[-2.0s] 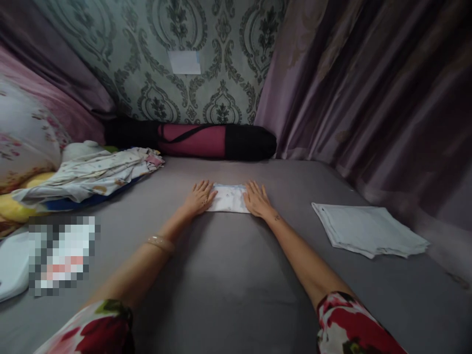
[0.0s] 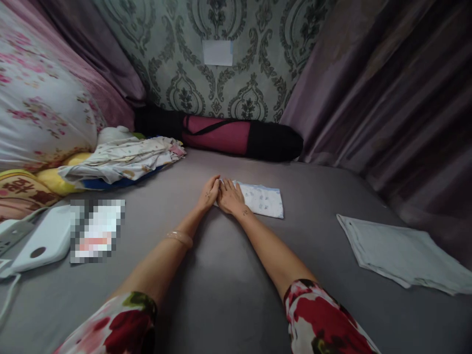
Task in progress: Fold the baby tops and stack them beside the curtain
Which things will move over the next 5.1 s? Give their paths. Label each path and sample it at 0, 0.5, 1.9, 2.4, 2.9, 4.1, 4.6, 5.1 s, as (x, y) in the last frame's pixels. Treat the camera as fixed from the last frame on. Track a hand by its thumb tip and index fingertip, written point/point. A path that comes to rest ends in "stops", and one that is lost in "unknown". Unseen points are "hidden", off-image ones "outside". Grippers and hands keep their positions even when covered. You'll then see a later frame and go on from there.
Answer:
folded white baby top with blue trim: (251, 200) (251, 200) (247, 198) (256, 186) (249, 227) stops
left hand: (217, 180)/(221, 176) (233, 192)/(234, 183) (230, 185)/(230, 184) (233, 175)/(230, 170) (214, 232)/(224, 232) (246, 226)/(246, 210) (245, 222)/(244, 207) unknown
right hand: (217, 190)/(219, 181) (241, 196)/(243, 185) (270, 192)/(267, 188) (285, 188)/(282, 184) (292, 245)/(278, 241) (249, 226)/(247, 210) (253, 225)/(251, 207) (257, 226)/(254, 210)

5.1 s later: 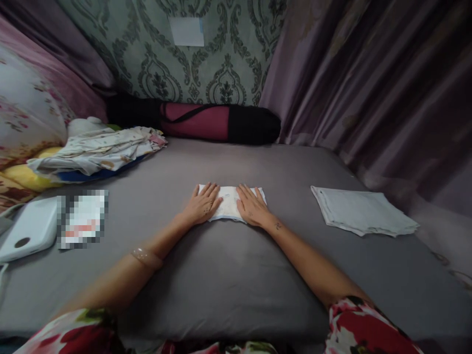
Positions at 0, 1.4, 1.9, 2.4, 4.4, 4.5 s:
folded white baby top with blue trim: (229, 203) (229, 203) (229, 203) (229, 203) (232, 197) (260, 196)
right hand: (239, 201)/(237, 188) (238, 201)/(237, 188) (225, 199)/(226, 186) (203, 198)/(205, 185) (272, 201)/(276, 205) (304, 202)/(308, 206)

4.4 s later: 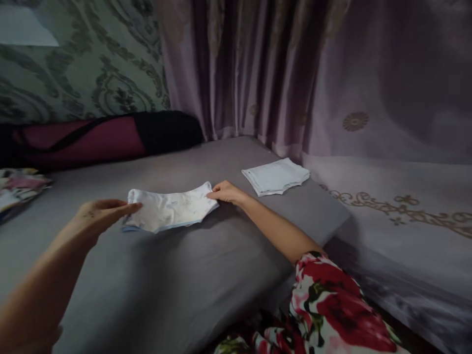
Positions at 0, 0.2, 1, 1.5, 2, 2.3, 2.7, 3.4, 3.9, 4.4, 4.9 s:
folded white baby top with blue trim: (171, 209) (200, 196) (281, 169) (280, 172) (269, 174) stops
right hand: (207, 197)/(212, 199) (233, 186)/(237, 188) (304, 159)/(302, 160) (304, 162)/(302, 162) (289, 161)/(291, 159) (285, 162)/(287, 163) (262, 167)/(264, 161) unknown

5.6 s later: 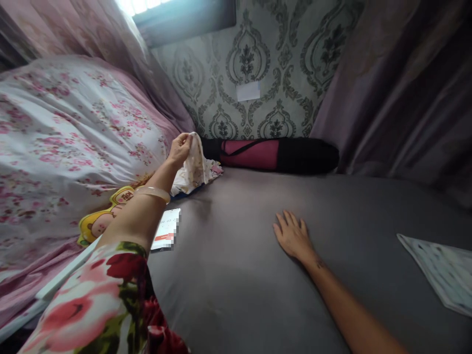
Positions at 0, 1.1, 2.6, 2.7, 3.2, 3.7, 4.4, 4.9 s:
cream printed long-sleeved baby top: (191, 165) (257, 223) (289, 237) (288, 238) (285, 231) (289, 223) (278, 241) (280, 247)
left hand: (195, 134)/(196, 139) (277, 199)/(272, 206) (293, 222)/(289, 225) (293, 222)/(287, 225) (267, 246)/(257, 237) (244, 205)/(244, 205) (245, 215)/(243, 219) (244, 226)/(249, 224)

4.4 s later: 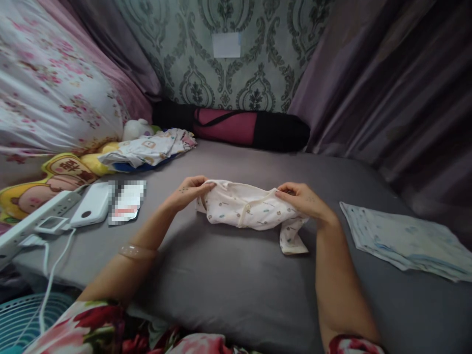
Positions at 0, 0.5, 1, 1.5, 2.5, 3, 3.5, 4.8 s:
cream printed long-sleeved baby top: (245, 208) (246, 213) (246, 211) (247, 193) (251, 167) (260, 163) (258, 171) (265, 150)
left hand: (215, 185)/(213, 190) (214, 197)/(220, 195) (230, 190)/(228, 187) (228, 154)/(226, 156) (219, 108)/(213, 111) unknown
right hand: (275, 193)/(275, 196) (276, 205)/(278, 206) (278, 202)/(277, 202) (286, 182)/(286, 181) (298, 136)/(301, 141) (306, 140)/(307, 148) (306, 132)/(307, 137) (336, 108)/(329, 100)

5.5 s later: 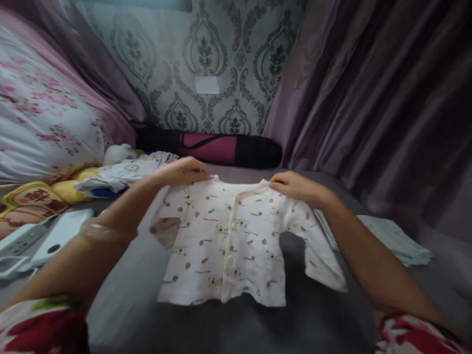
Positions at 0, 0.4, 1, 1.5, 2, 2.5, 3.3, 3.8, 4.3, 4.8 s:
cream printed long-sleeved baby top: (230, 239) (233, 241) (232, 219) (231, 221) (231, 218) (233, 215) (231, 213) stops
left hand: (212, 179)/(209, 183) (217, 195)/(215, 199) (217, 184)/(215, 185) (222, 184)/(219, 186) (221, 181)/(218, 182) (248, 194)/(251, 193) (256, 196)/(259, 193) (259, 200)/(260, 194) (263, 193)/(264, 194) (263, 189)/(264, 191)
right hand: (270, 185)/(269, 191) (256, 200)/(256, 203) (253, 188)/(252, 190) (247, 185)/(248, 187) (248, 183)/(249, 184) (283, 211)/(287, 223) (289, 206)/(291, 204) (292, 201)/(295, 209) (298, 212)/(297, 201) (306, 210)/(298, 207)

